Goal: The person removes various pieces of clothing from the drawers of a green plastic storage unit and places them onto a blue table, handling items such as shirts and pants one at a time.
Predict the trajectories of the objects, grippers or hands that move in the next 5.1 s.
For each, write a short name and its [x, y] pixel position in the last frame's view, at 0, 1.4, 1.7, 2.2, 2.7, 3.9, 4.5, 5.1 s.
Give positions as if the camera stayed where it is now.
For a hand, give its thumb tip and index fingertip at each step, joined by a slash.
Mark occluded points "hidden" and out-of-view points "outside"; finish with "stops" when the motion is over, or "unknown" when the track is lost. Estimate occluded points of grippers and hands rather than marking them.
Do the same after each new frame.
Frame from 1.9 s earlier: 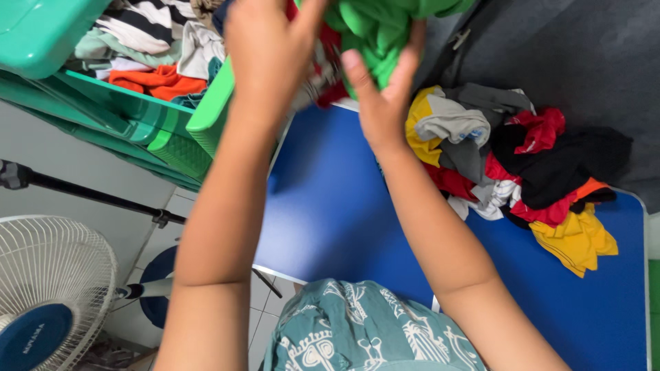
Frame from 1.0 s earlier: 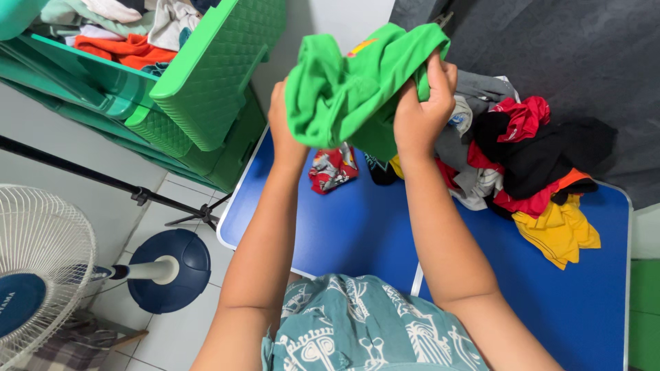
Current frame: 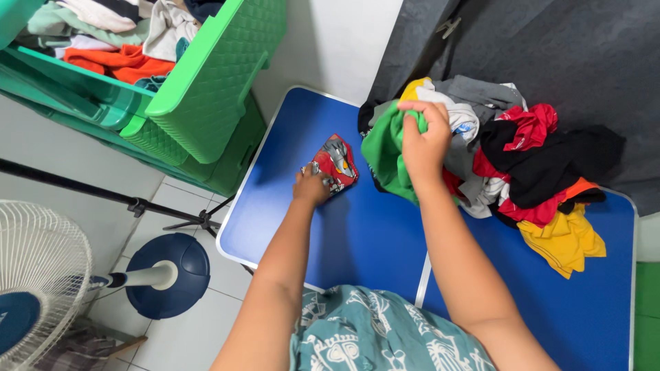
green shirt: [390, 149] [388, 200] [374, 207] [373, 215] [378, 216] [384, 195] [382, 222] [388, 208]
red Ultraman shirt: [333, 165] [342, 154] [342, 164] [342, 189] [348, 181] [320, 150] [363, 182] [353, 189]
left hand: [327, 188]/[330, 177] [332, 133]/[314, 113] [331, 133]/[329, 124] [340, 121]/[339, 115] [347, 131]/[336, 120] [257, 98]/[259, 91] [370, 162]/[370, 133] [357, 156]/[359, 150]
right hand: [410, 116]/[403, 107] [364, 131]/[369, 140] [354, 142]/[375, 118] [335, 172]/[355, 143] [369, 132]/[368, 135] [406, 130]/[399, 113] [370, 156]/[367, 142] [407, 94]/[397, 87]

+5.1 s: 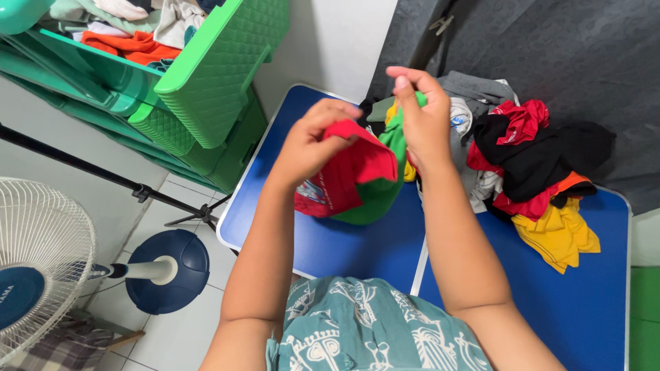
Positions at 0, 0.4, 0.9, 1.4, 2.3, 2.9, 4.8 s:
green shirt: [379, 191] [374, 139] [349, 137] [360, 113] [433, 95] stops
red Ultraman shirt: [345, 170] [349, 180] [334, 147] [348, 121] [495, 106] stops
navy garment with orange trim: [207, 0] [207, 0] [207, 0] [207, 0] [207, 0] [207, 0] outside
left hand: [349, 138]/[351, 132] [352, 138]/[357, 127] [325, 105]/[329, 101] [294, 91]/[278, 76] [348, 126]/[347, 119] [335, 115]/[335, 94] outside
right hand: [397, 80]/[388, 74] [348, 139]/[366, 69] [330, 173]/[335, 146] [409, 116]/[417, 80] [422, 88]/[452, 47] [347, 121]/[353, 81] [301, 50]/[346, 15]

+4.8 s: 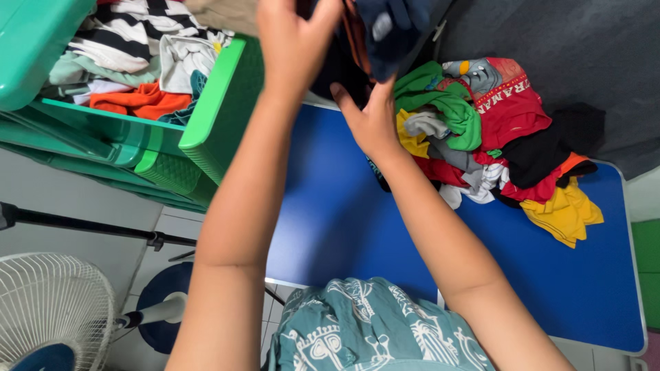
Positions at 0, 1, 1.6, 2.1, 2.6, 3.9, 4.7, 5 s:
khaki shorts: [227, 14] [360, 92] [379, 122] [375, 136] [355, 163] [339, 154] [390, 180] [470, 184]
navy garment with orange trim: [373, 41] [411, 172] [425, 186] [429, 185] [422, 177] [382, 150] [428, 176] [506, 150]
left hand: outside [358, 79]/[352, 59] [360, 99]/[364, 71] [386, 119]/[358, 109] [364, 110]/[344, 93] [362, 98]/[360, 115] [461, 154]/[446, 127] [554, 123]/[552, 121]
right hand: [336, 89]/[381, 45] [438, 100]/[461, 115] [429, 118]/[438, 114] [432, 119]/[440, 113] [428, 118]/[445, 110] [445, 124]/[443, 110] [470, 145]/[492, 140] [498, 173]/[583, 126]

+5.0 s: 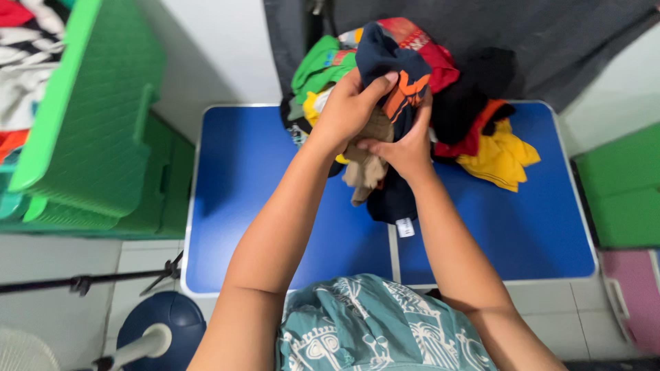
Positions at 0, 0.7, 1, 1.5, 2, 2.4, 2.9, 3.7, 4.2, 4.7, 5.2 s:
khaki shorts: [367, 155] [535, 86] [578, 71] [519, 119] stops
navy garment with orange trim: [397, 113] [523, 111] [527, 83] [520, 160] stops
black and white striped garment: [26, 46] [26, 46] [26, 46] [26, 46] [26, 46] [26, 46] [26, 46] [26, 46] outside outside outside
white shirt with yellow collar: [21, 95] [21, 95] [21, 95] [21, 95] [21, 95] [21, 95] [21, 95] [21, 95] [31, 62] outside [34, 57]
left hand: [391, 79]/[396, 77] [460, 101]/[466, 95] [447, 109]/[454, 107] [439, 113]/[445, 111] [385, 100]/[385, 82] [313, 103]/[307, 77] [200, 106]/[189, 85] [48, 124]/outside [4, 67]/outside outside [32, 16]/[10, 10]
right hand: [357, 140]/[420, 76] [581, 92]/[629, 51] [550, 71]/[594, 43] [470, 107]/[483, 89] [399, 93]/[404, 67] [317, 107]/[318, 70] [220, 122]/[201, 77] [89, 134]/[74, 94] [86, 135]/[69, 94] [75, 78]/outside [197, 29]/outside

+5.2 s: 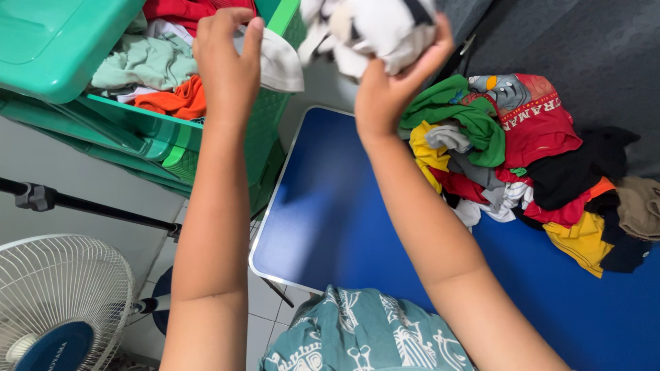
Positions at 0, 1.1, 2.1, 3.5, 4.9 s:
black and white striped garment: [376, 31] [298, 133] [302, 168] [354, 186] [365, 192]
white shirt with yellow collar: [273, 60] [269, 27] [257, 65] [327, 135] [343, 140]
orange garment: [175, 101] [175, 101] [175, 101] [175, 101] [386, 56]
mint green garment: [146, 64] [146, 64] [146, 64] [144, 74] [206, 55]
left hand: [261, 22]/[247, 15] outside [199, 36]/[190, 0] [205, 83]/[180, 61] [335, 18]/[312, 12]
right hand: [383, 56]/[435, 21] [312, 85]/[285, 67] [287, 90]/[277, 66] [361, 116]/[363, 107] [391, 98]/[406, 78]

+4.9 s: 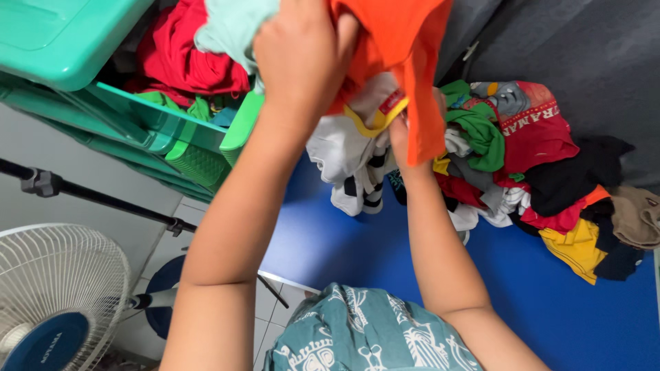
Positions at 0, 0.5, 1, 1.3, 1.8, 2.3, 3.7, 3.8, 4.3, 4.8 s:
black and white striped garment: [363, 188] [405, 218] [434, 208] [458, 213] [445, 212] [437, 209] [434, 203] [435, 203] [435, 219] [433, 216]
white shirt with yellow collar: [345, 134] [374, 195] [401, 198] [425, 203] [406, 231] [429, 256] [426, 255] [426, 255] [424, 254] [429, 260]
orange garment: [397, 52] [411, 112] [414, 137] [388, 152] [393, 151] [398, 206] [393, 204] [393, 204] [384, 235] [389, 233]
mint green garment: [235, 29] [304, 88] [341, 213] stops
plain pale lavender-white garment: [283, 76] [283, 76] [283, 76] [283, 76] [283, 76] [283, 76] [350, 82] [375, 98] [410, 163] [387, 168]
left hand: [347, 11]/[325, 3] [369, 90]/[377, 48] [359, 116]/[367, 91] [361, 131]/[360, 121] [392, 130]/[384, 133] [324, 108]/[303, 90] [344, 55]/[362, 46] [365, 83]/[391, 79] [401, 126]/[415, 110] [397, 146]/[397, 127]
right hand: [394, 96]/[410, 77] [402, 130]/[419, 101] [446, 136]/[450, 122] [456, 145]/[455, 135] [438, 174]/[433, 163] [436, 159]/[433, 151] [430, 157]/[431, 146] [432, 158]/[433, 147] [435, 153]/[439, 139] [414, 172]/[417, 148]

